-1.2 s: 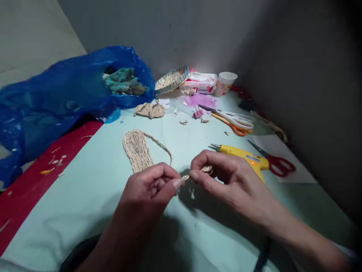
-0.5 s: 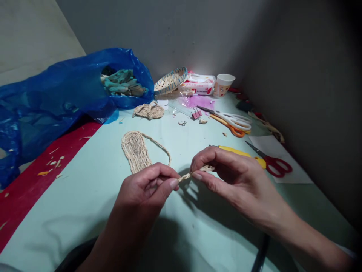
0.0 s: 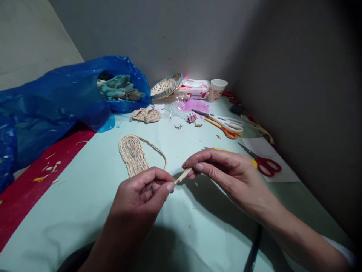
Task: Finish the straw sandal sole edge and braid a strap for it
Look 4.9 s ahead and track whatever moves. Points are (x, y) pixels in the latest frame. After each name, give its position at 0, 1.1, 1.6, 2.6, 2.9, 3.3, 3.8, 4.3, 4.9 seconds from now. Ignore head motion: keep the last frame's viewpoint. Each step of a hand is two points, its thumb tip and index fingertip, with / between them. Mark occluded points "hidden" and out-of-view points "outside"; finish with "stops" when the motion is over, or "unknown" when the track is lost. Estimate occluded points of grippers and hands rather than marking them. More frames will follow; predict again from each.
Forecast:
woven straw sandal sole with twisted cord: (134, 157) (134, 158) (133, 157) (133, 158) (133, 158) (133, 158) (135, 159) (130, 153) (125, 152)
left hand: (176, 183)/(174, 187) (180, 180)/(173, 189) (177, 177)/(171, 188) (179, 181)/(176, 190) (177, 182)/(175, 190) (177, 182)/(175, 189) (179, 183)/(177, 193) (164, 172)/(159, 174) (160, 165)/(156, 167)
right hand: (195, 164)/(188, 169) (203, 178)/(191, 184) (192, 162)/(184, 167) (185, 184)/(183, 180) (186, 180)/(179, 177) (184, 179)/(182, 186) (198, 175)/(189, 173) (223, 153)/(213, 159) (242, 159)/(238, 160)

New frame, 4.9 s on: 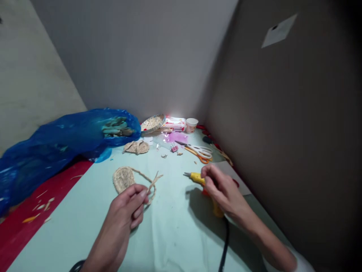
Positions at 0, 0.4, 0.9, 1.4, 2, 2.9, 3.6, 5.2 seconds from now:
red-handled scissors: (234, 181) (234, 181) (223, 178) (236, 173) (177, 213) (168, 211) (174, 213) (220, 174)
left hand: (150, 191)/(147, 193) (152, 191)/(150, 193) (157, 191)/(154, 191) (155, 190)/(156, 192) (158, 190)/(158, 193) (156, 191)/(157, 194) (157, 193)/(159, 195) (162, 209)/(166, 215)
right hand: (205, 180)/(203, 181) (217, 158)/(214, 158) (231, 183)/(227, 185) (234, 177)/(231, 169) (169, 225)/(174, 212) (158, 215)/(163, 225) (164, 218)/(171, 228) (227, 177)/(226, 182)

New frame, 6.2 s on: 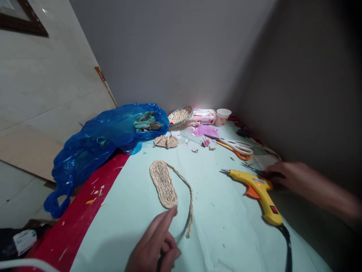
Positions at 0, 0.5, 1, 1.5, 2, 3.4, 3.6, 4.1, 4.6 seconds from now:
woven straw sandal sole with twisted cord: (163, 184) (163, 184) (162, 185) (160, 186) (159, 186) (193, 200) (192, 202) (188, 205) (194, 203)

